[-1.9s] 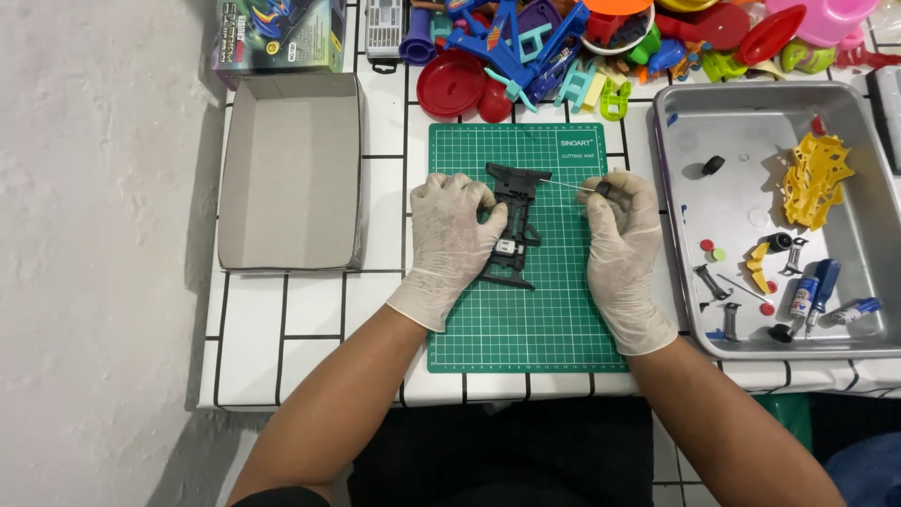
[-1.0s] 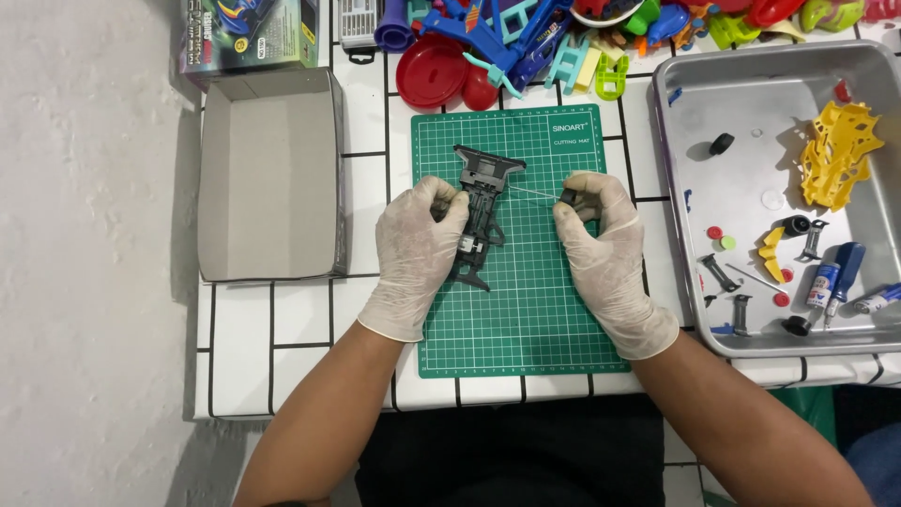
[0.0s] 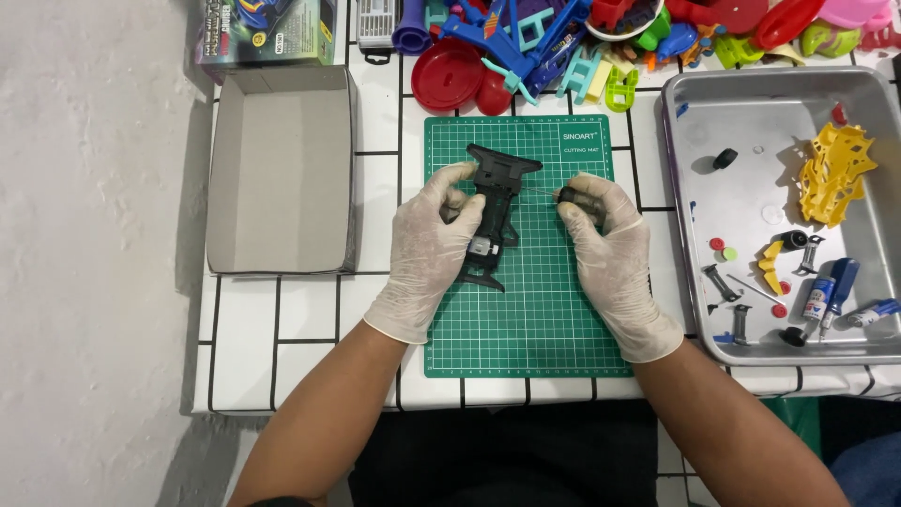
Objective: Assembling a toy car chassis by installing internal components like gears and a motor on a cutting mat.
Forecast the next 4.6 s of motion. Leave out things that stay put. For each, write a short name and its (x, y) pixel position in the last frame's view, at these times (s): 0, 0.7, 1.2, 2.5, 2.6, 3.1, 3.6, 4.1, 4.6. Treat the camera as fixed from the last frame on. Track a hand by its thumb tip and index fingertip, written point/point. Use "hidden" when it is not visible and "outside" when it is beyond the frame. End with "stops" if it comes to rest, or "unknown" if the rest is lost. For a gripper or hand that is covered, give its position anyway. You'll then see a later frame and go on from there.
black toy car chassis: (493, 218) (509, 225) (508, 225) (512, 228) (512, 228) (512, 227) (516, 230) stops
black wheel with metal axle: (567, 196) (566, 196) (565, 196) (562, 197) (562, 197) (563, 197) (560, 199) (550, 184) (549, 179)
left hand: (479, 201)/(475, 172) (503, 213)/(493, 179) (502, 212)/(492, 179) (509, 215)/(498, 181) (509, 216)/(498, 182) (511, 216)/(498, 182) (515, 221)/(502, 185) (514, 220)/(496, 186) (512, 219)/(494, 190)

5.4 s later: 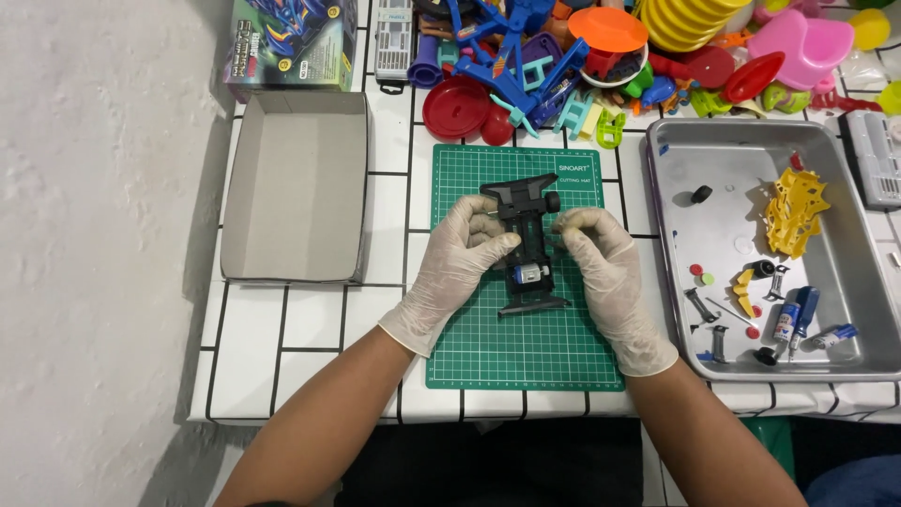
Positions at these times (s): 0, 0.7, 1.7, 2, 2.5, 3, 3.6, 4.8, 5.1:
black toy car chassis: (527, 245) (528, 244) (538, 249) (546, 254) (524, 325) (540, 251) (548, 209) (501, 177) (501, 179)
black wheel with metal axle: (552, 201) (550, 202) (552, 206) (546, 221) hidden hidden hidden (469, 216) (471, 219)
black toy wheel: (762, 268) (762, 268) (762, 268) (762, 268) (762, 268) (762, 269) (762, 270) (554, 215) (542, 217)
left hand: (521, 238)/(503, 210) (520, 238)/(503, 210) (538, 268)/(518, 216) (453, 204)/(521, 207) (525, 321)/(551, 281) (534, 287)/(548, 247) (541, 238)/(555, 209) (507, 211)/(514, 179) (507, 212)/(512, 180)
right hand: (565, 228)/(561, 219) (544, 242)/(561, 192) (538, 239)/(555, 202) (554, 246)/(546, 210) (531, 287)/(517, 291) (713, 260)/(705, 220) (764, 285)/(759, 251) (561, 219)/(550, 196) (553, 219)/(538, 195)

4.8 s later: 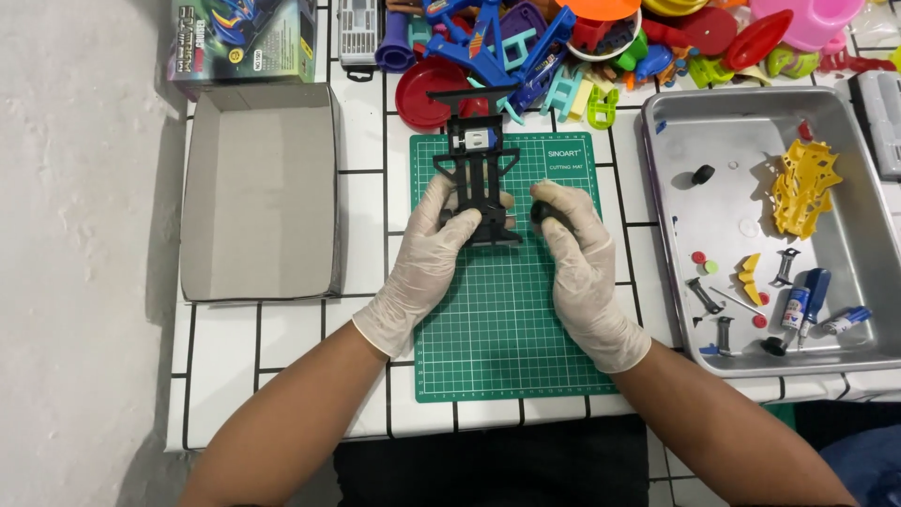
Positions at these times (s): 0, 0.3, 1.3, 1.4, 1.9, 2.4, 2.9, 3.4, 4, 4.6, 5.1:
black toy wheel: (541, 211) (528, 214) (520, 210) (520, 212) (520, 214) (518, 215) (518, 216) (516, 219) (517, 221) (519, 221) (524, 208)
left hand: (488, 211)/(494, 174) (488, 211)/(492, 175) (490, 206)/(491, 177) (487, 207)/(488, 177) (504, 215)/(490, 175) (502, 217)/(489, 178) (499, 214)/(489, 179) (502, 217)/(489, 179) stops
right hand: (548, 215)/(535, 190) (540, 215)/(523, 189) (524, 219)/(515, 192) (522, 219)/(515, 192) (522, 222)/(518, 196) (519, 223)/(517, 195) (518, 223)/(516, 197) (517, 226)/(516, 200) (515, 228)/(517, 203) (514, 231)/(515, 203) (519, 215)/(521, 185)

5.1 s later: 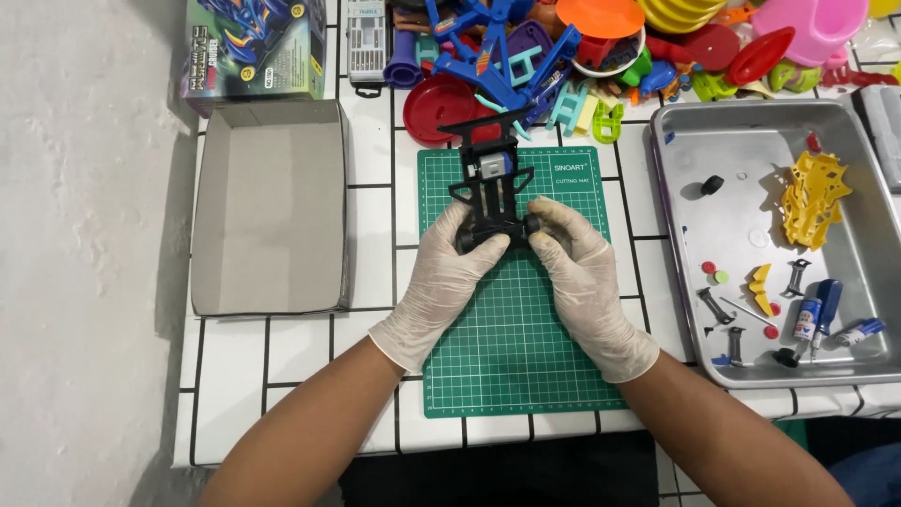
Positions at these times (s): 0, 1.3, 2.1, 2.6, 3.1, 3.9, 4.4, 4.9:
black toy car chassis: (493, 192) (505, 204) (522, 211) (522, 210) (523, 207) (511, 193) (528, 222) (519, 202)
black wheel with metal axle: (465, 241) (467, 251) (474, 257) (475, 258) (477, 256) (467, 238) (485, 202) (488, 163)
black toy wheel: (532, 224) hidden hidden hidden hidden (530, 242) (488, 260) (478, 232)
left hand: (516, 234)/(503, 206) (513, 245)/(502, 211) (512, 248)/(511, 218) (517, 250)/(513, 225) (519, 253)/(511, 227) (517, 242)/(502, 197) (505, 236)/(490, 184) (468, 208)/(473, 163)
right hand: (526, 231)/(528, 201) (537, 260)/(531, 235) (521, 264)/(506, 237) (520, 256)/(503, 237) (513, 259)/(501, 239) (528, 253)/(518, 219) (596, 208)/(597, 179) (567, 208)/(575, 187)

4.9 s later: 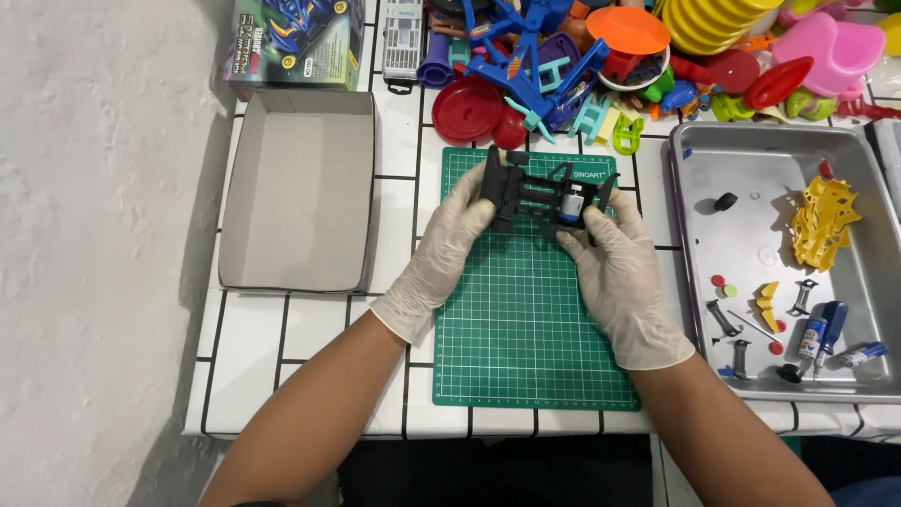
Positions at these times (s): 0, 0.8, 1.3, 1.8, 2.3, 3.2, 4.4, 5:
black toy car chassis: (543, 199) (524, 239) (544, 265) (543, 266) (535, 269) (524, 268) (537, 275) (537, 272)
black wheel with metal axle: (517, 159) (551, 199) (577, 232) (570, 235) (576, 237) hidden (573, 249) (575, 243)
black toy wheel: (501, 224) (497, 194) (528, 217) (526, 220) (521, 223) (520, 217) (529, 226) (521, 221)
left hand: (498, 197)/(503, 157) (514, 217)/(518, 183) (545, 241)/(554, 206) (554, 240)/(554, 196) (537, 245)/(554, 211) (531, 233)/(543, 209) (547, 247)/(557, 215) (541, 242)/(551, 206)
right hand: (587, 208)/(596, 189) (572, 221)/(600, 178) (547, 244)/(574, 179) (546, 244)/(554, 191) (551, 248)/(557, 200) (551, 241)/(547, 235) (545, 251)/(558, 205) (557, 239)/(567, 206)

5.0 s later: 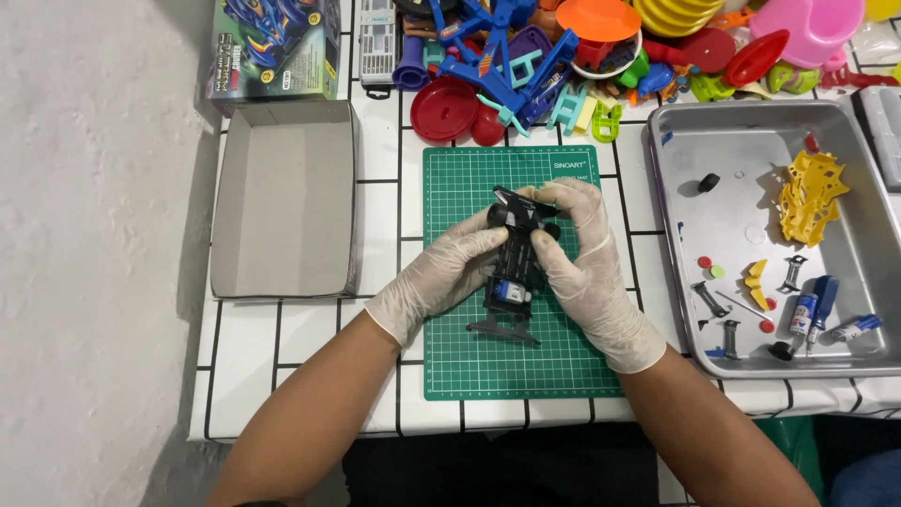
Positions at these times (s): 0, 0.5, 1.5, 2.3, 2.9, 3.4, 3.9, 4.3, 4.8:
black toy car chassis: (515, 263) (500, 244) (505, 248) (505, 244) (513, 247) (512, 250) stops
black wheel with metal axle: (550, 232) (537, 213) (540, 211) (543, 212) (548, 214) (552, 221) (549, 219) (547, 223) (547, 229)
black toy wheel: (497, 214) (475, 201) (479, 205) (480, 201) (483, 209) (488, 206) (485, 207) (484, 212) (484, 214)
left hand: (518, 233)/(527, 197) (491, 218)/(500, 189) (501, 222)/(507, 198) (495, 220)/(500, 193) (502, 226)/(508, 203) (506, 224)/(507, 196) (501, 218)/(506, 192) (500, 223)/(505, 204) (498, 224)/(507, 212)
right hand: (531, 229)/(540, 196) (546, 229)/(551, 201) (558, 225)/(545, 209) (548, 220)/(552, 196) (557, 211)/(544, 200) (559, 216)/(540, 204) (556, 214)/(537, 206) (556, 217)/(533, 206) (558, 226)/(538, 219)

